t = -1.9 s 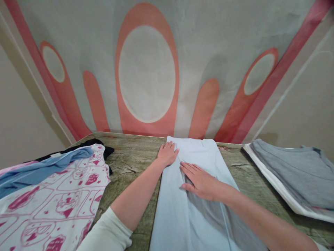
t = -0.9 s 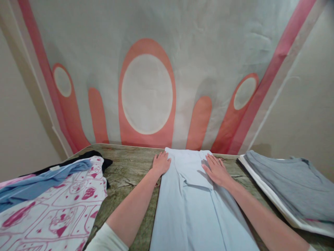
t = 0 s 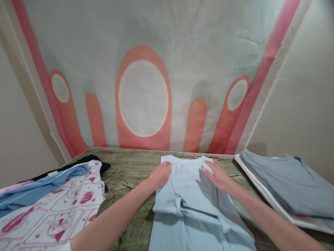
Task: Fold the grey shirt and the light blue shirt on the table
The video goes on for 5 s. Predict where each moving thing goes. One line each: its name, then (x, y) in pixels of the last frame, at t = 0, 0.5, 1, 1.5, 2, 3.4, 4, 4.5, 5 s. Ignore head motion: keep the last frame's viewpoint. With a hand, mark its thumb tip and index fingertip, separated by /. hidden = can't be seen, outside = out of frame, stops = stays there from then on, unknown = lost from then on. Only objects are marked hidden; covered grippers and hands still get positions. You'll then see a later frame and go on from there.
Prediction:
light blue shirt: (195, 211) (197, 212) (196, 212) (196, 217) (195, 215) (200, 241) outside outside outside
left hand: (172, 170)/(174, 167) (170, 166)/(167, 159) (167, 160)/(166, 153) (173, 166)/(171, 160) (171, 172)/(171, 166) (181, 188)/(181, 177) (188, 239)/(186, 211) outside outside/(180, 221)
right hand: (204, 170)/(204, 163) (201, 167)/(204, 159) (209, 162)/(210, 155) (211, 165)/(209, 163) (208, 169)/(210, 163) (207, 195)/(207, 180) (209, 216)/(206, 193) outside/(213, 233) outside/(213, 217)

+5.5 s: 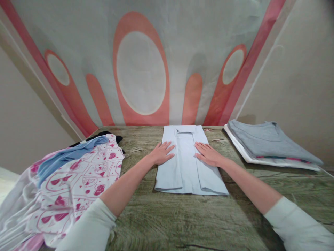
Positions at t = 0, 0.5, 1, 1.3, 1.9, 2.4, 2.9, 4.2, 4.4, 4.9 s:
left hand: (174, 155)/(176, 146) (169, 178)/(173, 165) (163, 200)/(168, 181) (159, 204)/(167, 186) (157, 194)/(159, 190) (155, 192)/(158, 190) (152, 192)/(157, 190) (167, 163)/(171, 159) (174, 149)/(175, 143) (176, 152)/(176, 143)
right hand: (196, 155)/(194, 145) (202, 177)/(197, 161) (209, 194)/(201, 175) (215, 205)/(203, 185) (186, 174)/(178, 171) (179, 178)/(173, 178) (178, 179)/(173, 179) (180, 186)/(173, 184) (180, 189)/(172, 186) (182, 141)/(178, 137)

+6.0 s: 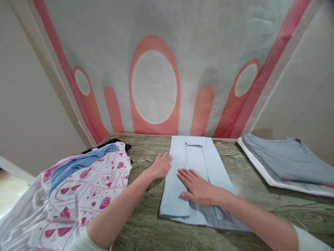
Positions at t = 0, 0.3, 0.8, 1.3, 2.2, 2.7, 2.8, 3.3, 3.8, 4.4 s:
left hand: (171, 166)/(174, 160) (183, 165)/(187, 162) (212, 187)/(217, 183) (217, 208)/(222, 211) (221, 211)/(227, 210) (223, 213)/(227, 214) (222, 213)/(227, 212) (223, 208)/(228, 209) (223, 209)/(228, 211) (229, 224)/(229, 222)
right hand: (182, 197)/(177, 175) (198, 216)/(181, 198) (213, 163)/(210, 154) (246, 214)/(232, 205) (240, 219)/(225, 202) (251, 221)/(227, 202) (250, 223)/(228, 203) (237, 214)/(223, 201) (241, 212)/(228, 199) (247, 222)/(228, 203)

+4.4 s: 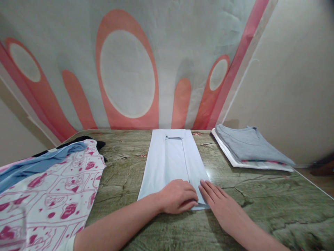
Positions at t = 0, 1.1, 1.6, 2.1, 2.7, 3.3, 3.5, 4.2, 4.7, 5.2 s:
light blue shirt: (176, 166) (174, 174) (173, 170) (173, 170) (173, 170) (174, 170) (174, 171) (174, 172) (176, 174) (175, 175)
left hand: (198, 207)/(199, 205) (147, 151)/(148, 149) (150, 142)/(150, 145) (149, 142)/(148, 146) (149, 141)/(149, 139) (153, 142)/(153, 137) (158, 146)/(160, 140) (164, 152)/(164, 147) (159, 168)/(160, 158) (154, 178)/(159, 166)
right hand: (215, 201)/(200, 188) (164, 145)/(162, 142) (169, 140)/(166, 139) (168, 142)/(165, 142) (164, 145)/(162, 145) (164, 146)/(162, 144) (166, 146)/(161, 143) (167, 147)/(161, 142) (169, 149)/(163, 144) (168, 149)/(162, 145)

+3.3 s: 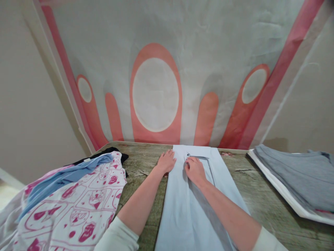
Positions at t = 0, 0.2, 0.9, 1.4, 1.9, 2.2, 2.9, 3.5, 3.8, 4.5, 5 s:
light blue shirt: (200, 199) (200, 199) (201, 201) (204, 207) stops
left hand: (176, 158)/(175, 152) (181, 164)/(183, 157) (188, 172)/(188, 166) (183, 194)/(185, 180) (178, 209)/(184, 192) (169, 198)/(173, 195) (173, 236)/(180, 223) outside/(162, 245) outside/(160, 250) outside outside

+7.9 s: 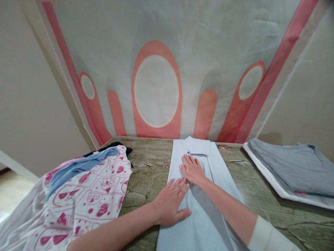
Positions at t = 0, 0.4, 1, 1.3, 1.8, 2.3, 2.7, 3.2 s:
light blue shirt: (201, 195) (203, 193) (203, 185) (203, 185) (202, 183) (200, 176) stops
left hand: (192, 214)/(191, 188) (186, 232)/(192, 215) (184, 169)/(185, 161) (176, 159)/(175, 152) (181, 152)/(179, 146) (187, 147)/(187, 144) (176, 141)/(175, 137) (185, 145)/(184, 142)
right hand: (182, 166)/(183, 158) (180, 182)/(183, 170) (180, 180)/(178, 169) (179, 180)/(178, 168) (180, 178)/(178, 168) (200, 153)/(201, 147) (202, 157)/(202, 150) (211, 151)/(213, 145)

